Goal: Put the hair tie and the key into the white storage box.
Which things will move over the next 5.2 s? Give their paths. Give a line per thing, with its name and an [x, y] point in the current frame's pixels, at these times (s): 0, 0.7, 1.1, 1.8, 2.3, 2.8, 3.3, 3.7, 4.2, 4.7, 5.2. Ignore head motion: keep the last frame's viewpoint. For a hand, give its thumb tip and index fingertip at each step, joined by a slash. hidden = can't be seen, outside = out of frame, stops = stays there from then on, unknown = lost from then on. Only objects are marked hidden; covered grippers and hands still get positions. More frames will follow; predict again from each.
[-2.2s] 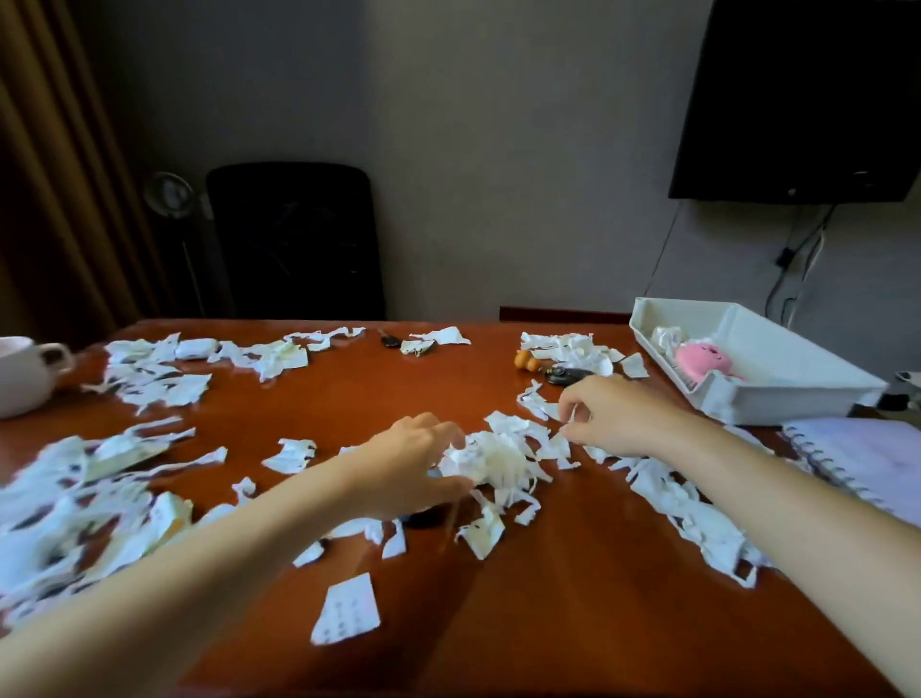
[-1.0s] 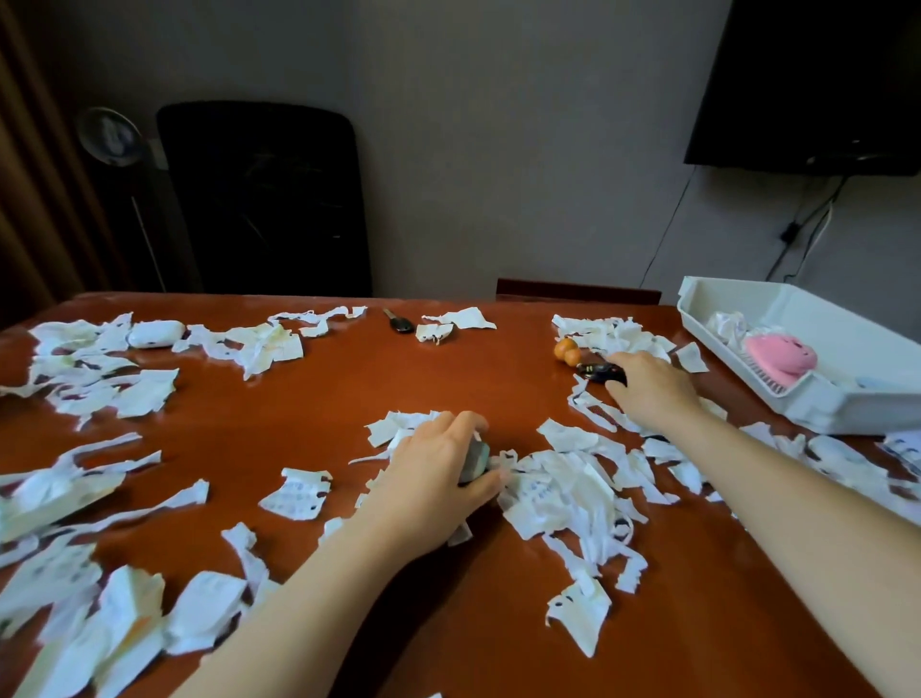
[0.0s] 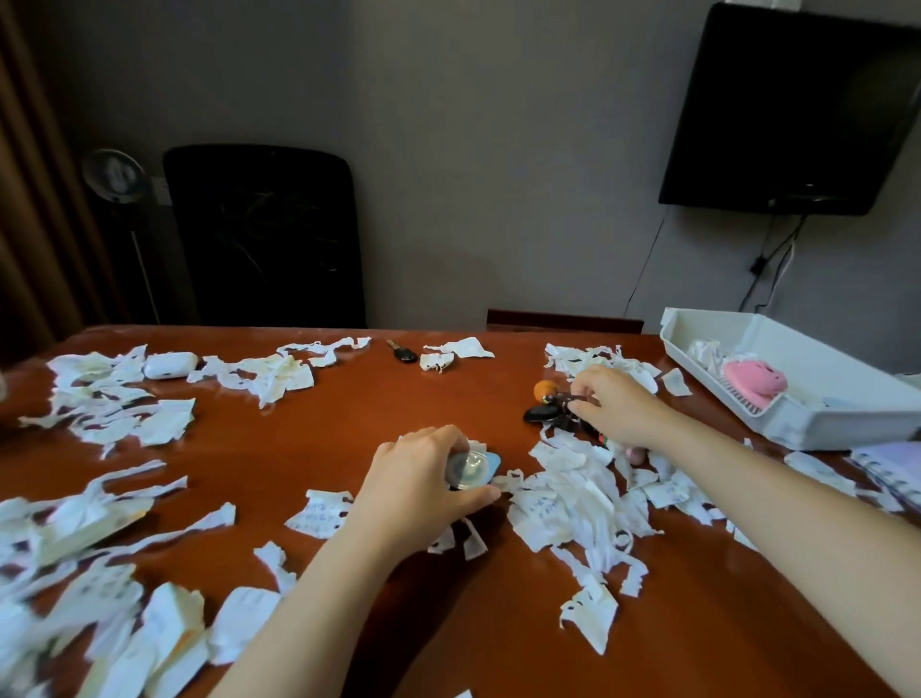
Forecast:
small blue-lidded container: [472, 466] [485, 432] [548, 404] [759, 320] [764, 333] [770, 341] [752, 344] [739, 345] [724, 347] [776, 318] hidden
keychain bunch with orange gourd charm: [555, 406] [599, 356] [705, 352] [867, 325] [825, 328] [792, 356] [786, 378] stops
left hand: [504, 481]/[476, 444] [515, 444]/[489, 407] [574, 414]/[549, 375] [776, 329]/[745, 297] [780, 341]/[752, 317] [789, 346]/[757, 326] [766, 341]/[749, 335] [736, 361]/[717, 343] [729, 354]/[713, 338] [778, 335]/[763, 328] [776, 357]/[763, 344]
right hand: [572, 397]/[582, 411] [616, 305]/[605, 315] [703, 289]/[691, 308] [865, 280]/[849, 287] [832, 299]/[821, 303] [796, 340]/[784, 346] [794, 362]/[775, 358] [791, 362]/[774, 361] [817, 341]/[806, 331] [816, 348]/[810, 337] [807, 352]/[809, 337]

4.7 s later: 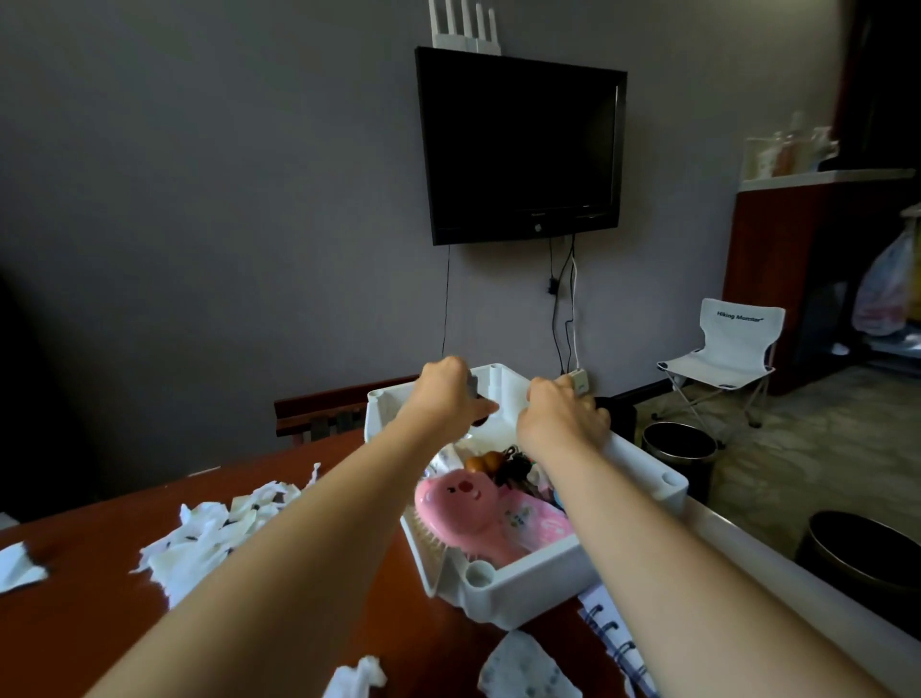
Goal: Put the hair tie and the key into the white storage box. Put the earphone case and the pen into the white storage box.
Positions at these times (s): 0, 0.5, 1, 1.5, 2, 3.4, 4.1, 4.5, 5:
left hand: [492, 402]/[471, 399] [508, 427]/[500, 408] [412, 421]/[406, 411] outside unknown
right hand: [541, 408]/[538, 389] [533, 416]/[536, 391] [464, 415]/[469, 409] [157, 509]/[170, 514] outside outside outside outside outside

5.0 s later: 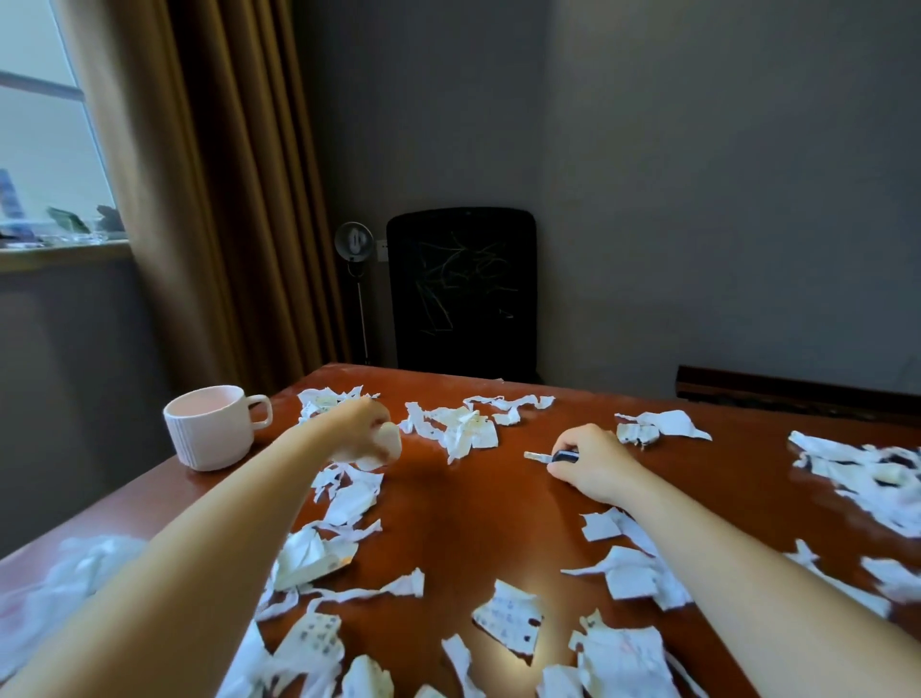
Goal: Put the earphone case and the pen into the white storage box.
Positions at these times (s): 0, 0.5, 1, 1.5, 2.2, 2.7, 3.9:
white earphone case: [383, 443] [548, 412] outside outside outside outside hidden
single black-headed key: [558, 456] [681, 425] outside outside outside hidden hidden
left hand: [393, 453]/[392, 426] [545, 410]/[555, 381] outside outside outside outside outside
right hand: [547, 458]/[546, 459] [678, 423]/[665, 423] outside outside outside outside outside

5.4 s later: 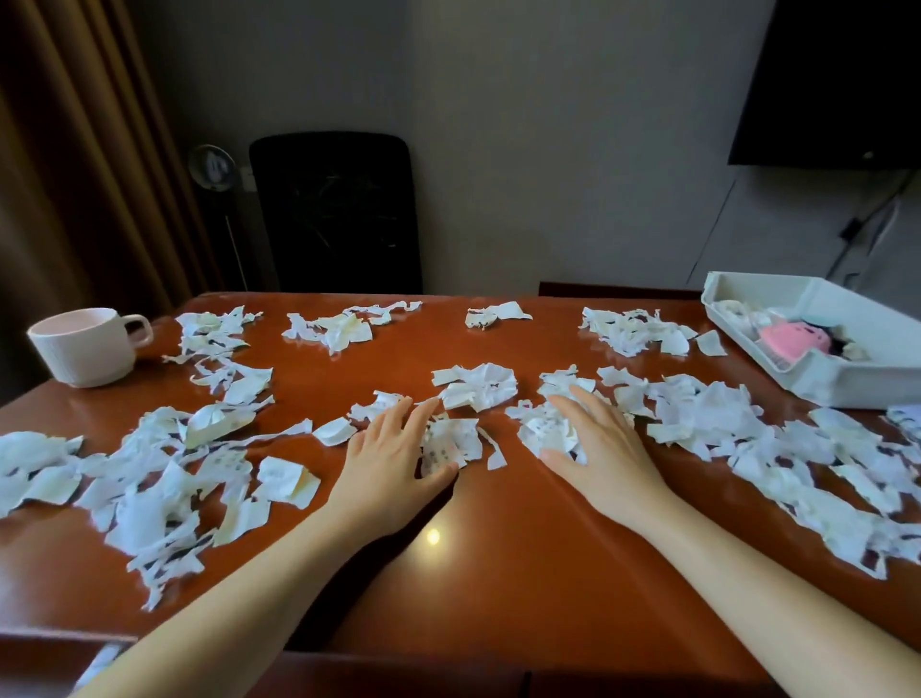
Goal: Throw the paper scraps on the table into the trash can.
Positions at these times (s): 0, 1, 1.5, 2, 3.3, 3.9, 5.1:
small bunch of printed paper scraps: [448, 442] [475, 390] [442, 376] [426, 348] outside outside outside
bunch of white paper scraps: [554, 427] [539, 412] [559, 399] [538, 367] outside outside outside
left hand: [462, 453]/[438, 388] [481, 400]/[470, 414] [429, 375]/[431, 414] [424, 343]/[431, 381] outside outside outside
right hand: [538, 442]/[547, 388] [526, 388]/[529, 391] [570, 354]/[566, 376] [546, 311]/[537, 326] outside outside outside

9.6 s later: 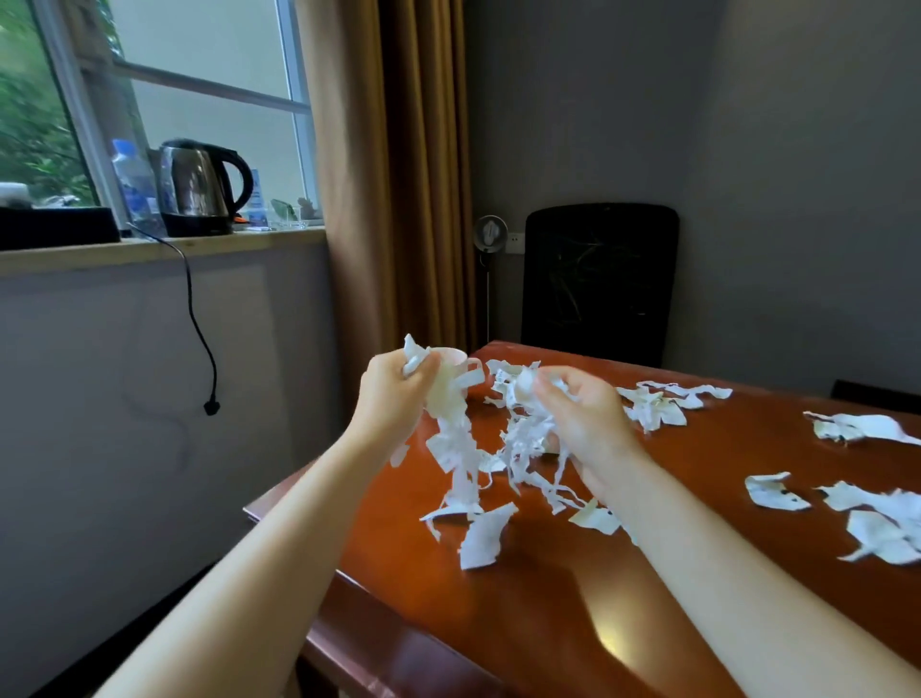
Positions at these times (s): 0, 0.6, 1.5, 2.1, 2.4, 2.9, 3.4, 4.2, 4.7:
bunch of white and cream paper scraps: [443, 410] [406, 506] [420, 511] [433, 518] [417, 500] [359, 454] [181, 483] outside outside
bunch of white paper strips and scraps: [531, 412] [468, 534] [460, 510] [488, 498] [517, 475] [516, 440] [322, 437] outside outside
left hand: [433, 343]/[436, 375] [393, 466]/[386, 447] [427, 480]/[422, 489] [428, 491]/[422, 502] [409, 476]/[412, 493] [351, 408]/[364, 450] [180, 434]/[227, 463] outside outside
right hand: [535, 372]/[530, 366] [450, 514]/[453, 480] [447, 503]/[458, 474] [476, 483]/[479, 456] [508, 451]/[524, 432] [499, 400]/[516, 372] [312, 398]/[326, 373] outside outside

